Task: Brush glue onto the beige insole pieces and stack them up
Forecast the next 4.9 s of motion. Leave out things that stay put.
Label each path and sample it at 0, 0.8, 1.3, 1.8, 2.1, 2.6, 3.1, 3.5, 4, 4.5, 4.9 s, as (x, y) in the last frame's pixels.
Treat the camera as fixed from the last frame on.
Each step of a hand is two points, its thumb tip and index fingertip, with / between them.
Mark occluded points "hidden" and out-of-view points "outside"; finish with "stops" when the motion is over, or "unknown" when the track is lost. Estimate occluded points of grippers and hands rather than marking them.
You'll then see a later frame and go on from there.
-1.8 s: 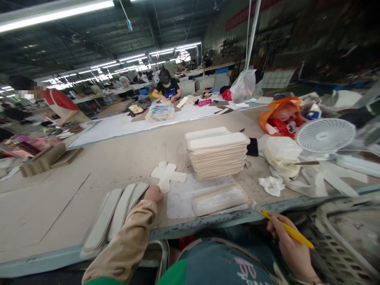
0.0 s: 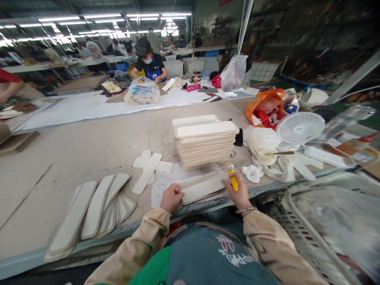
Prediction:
yellow-handled glue brush: (233, 180) (235, 179) (226, 191) (246, 189) (255, 190) (259, 189) (268, 184) (264, 182) (256, 182) (258, 183) (249, 180)
white insole strip: (203, 188) (203, 189) (201, 190) (208, 190) (209, 192) (212, 189) (219, 191) (218, 191) (214, 191) (215, 193) (211, 191)
beige insole base piece: (202, 181) (202, 181) (202, 181) (202, 181) (202, 181) (210, 185) (217, 187) (217, 188) (213, 188) (214, 189) (210, 187)
left hand: (182, 194)/(181, 188) (181, 193)/(180, 192) (182, 192)/(181, 193) (187, 190)/(185, 191) (192, 186)/(189, 185) (189, 188)/(186, 186) (196, 199)/(197, 193) (200, 205)/(197, 195) (191, 194)/(193, 195) (193, 198)/(189, 194) (191, 194)/(185, 188)
right hand: (224, 180)/(230, 178) (227, 180)/(230, 175) (221, 191)/(221, 188) (237, 190)/(242, 185) (245, 190)/(251, 187) (247, 185)/(253, 186) (250, 179)/(261, 179) (247, 179)/(257, 178) (243, 179)/(251, 178) (245, 180)/(252, 181) (236, 179)/(243, 177)

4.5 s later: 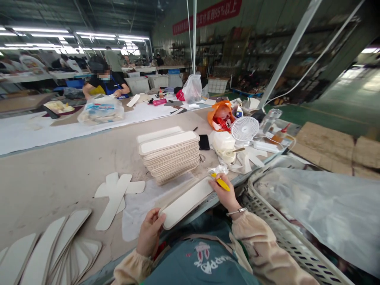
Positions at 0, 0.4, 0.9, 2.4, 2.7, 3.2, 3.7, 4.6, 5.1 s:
yellow-handled glue brush: (221, 182) (215, 181) (208, 186) (186, 208) (188, 203) (210, 189) (213, 187) (238, 168) (236, 170)
white insole strip: (188, 202) (185, 201) (188, 195) (181, 197) (180, 197) (184, 197) (184, 197) (208, 197) (207, 202)
beige insole base piece: (186, 199) (184, 197) (188, 195) (181, 198) (180, 197) (184, 197) (184, 197) (208, 197) (207, 201)
left hand: (166, 215)/(163, 212) (165, 210)/(159, 206) (191, 211)/(187, 194) (174, 215)/(170, 201) (174, 215)/(170, 201) (175, 214)/(170, 200) (169, 212)/(165, 196) (197, 221)/(199, 215) (192, 222)/(196, 223)
right hand: (211, 182)/(217, 181) (205, 183)/(210, 180) (200, 188)/(205, 184) (183, 216)/(183, 210) (184, 211)/(185, 203) (203, 191)/(205, 188) (204, 187)/(211, 183) (224, 168)/(233, 163) (222, 172)/(231, 167)

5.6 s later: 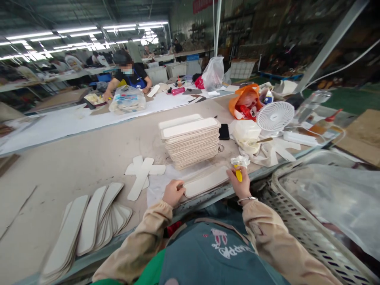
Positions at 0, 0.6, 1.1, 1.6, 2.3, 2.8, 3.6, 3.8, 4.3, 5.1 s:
yellow-handled glue brush: (238, 173) (231, 171) (230, 172) (230, 171) (230, 171) (230, 172) (229, 171) (229, 172) (236, 170) (251, 136)
white insole strip: (206, 181) (204, 182) (203, 182) (202, 182) (203, 182) (203, 182) (208, 179) (204, 182) (204, 182) (204, 164)
beige insole base piece: (206, 181) (204, 182) (203, 182) (202, 182) (203, 182) (203, 182) (208, 179) (204, 182) (204, 182) (204, 164)
left hand: (184, 189)/(184, 185) (186, 190)/(185, 190) (186, 188)/(184, 192) (184, 187)/(183, 190) (188, 197)/(188, 193) (188, 196)/(188, 194) (210, 197)/(208, 181) (198, 203)/(198, 186) (193, 200)/(194, 183) (185, 177)/(189, 174)
right hand: (228, 172)/(234, 171) (224, 169)/(228, 169) (224, 169)/(227, 169) (224, 170)/(227, 169) (223, 170)/(226, 169) (222, 170)/(226, 169) (223, 170)/(226, 169) (222, 170)/(225, 169) (227, 169)/(232, 168) (234, 137)/(244, 134)

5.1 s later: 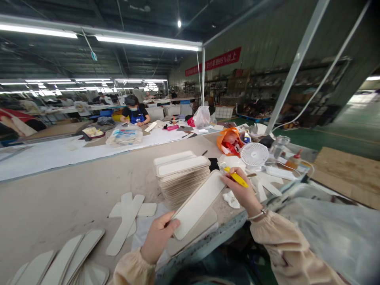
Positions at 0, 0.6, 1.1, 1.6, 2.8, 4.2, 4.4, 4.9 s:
yellow-handled glue brush: (236, 177) (213, 151) (233, 175) (272, 182) (264, 179) (214, 210) (221, 208) (188, 234)
white insole strip: (198, 204) (182, 162) (182, 166) stops
beige insole base piece: (198, 204) (182, 163) (182, 168) stops
beige insole base piece: (199, 226) (199, 226) (199, 226) (191, 224) (190, 226) (188, 228) (189, 227) (192, 225)
left hand: (180, 221)/(183, 215) (163, 164)/(162, 162) (162, 207)/(162, 198) (177, 249)/(175, 232) (175, 252)/(173, 228) (177, 253)/(169, 225) stops
right hand: (223, 178)/(231, 175) (204, 152)/(209, 150) (226, 170)/(228, 170) (263, 176)/(262, 180) (261, 173)/(258, 180) (210, 207)/(212, 214) (215, 205)/(217, 212) (184, 231)/(185, 241)

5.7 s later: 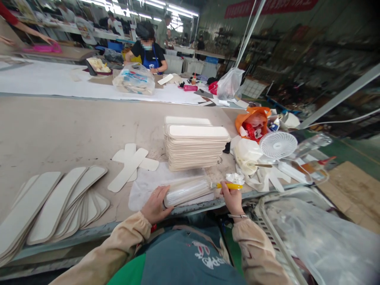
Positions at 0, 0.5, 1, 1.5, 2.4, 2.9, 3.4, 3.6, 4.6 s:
yellow-handled glue brush: (227, 186) (211, 193) (213, 195) (189, 206) (193, 199) (197, 195) (208, 192) (207, 193) (231, 201)
left hand: (171, 206)/(172, 187) (171, 206)/(171, 187) (172, 206)/(171, 186) (172, 206)/(171, 187) (173, 208)/(171, 186) (172, 208)/(170, 186) (173, 208)/(170, 186) (173, 208)/(171, 186) (149, 189)/(146, 179)
right hand: (223, 183)/(221, 193) (206, 191)/(204, 187) (208, 192)/(206, 187) (184, 207)/(181, 203) (190, 198)/(187, 197) (193, 192)/(190, 194) (204, 189)/(202, 190) (202, 189)/(199, 191) (224, 197)/(222, 195)

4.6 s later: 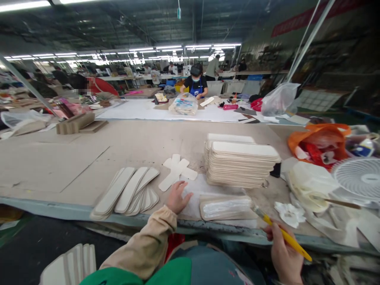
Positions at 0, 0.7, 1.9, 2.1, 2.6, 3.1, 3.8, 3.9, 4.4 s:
yellow-handled glue brush: (284, 234) (282, 237) (271, 214) (266, 207) stops
white insole strip: (174, 174) (177, 170) (228, 211) (227, 207) stops
left hand: (190, 194)/(187, 185) (166, 179)/(167, 181) (206, 209)/(205, 213) (204, 205)/(203, 202) stops
right hand: (273, 225)/(270, 224) (274, 229)/(271, 227) (257, 208)/(265, 208) (253, 201)/(260, 201) (251, 201)/(257, 200) (251, 203)/(257, 201) (254, 204)/(262, 202) stops

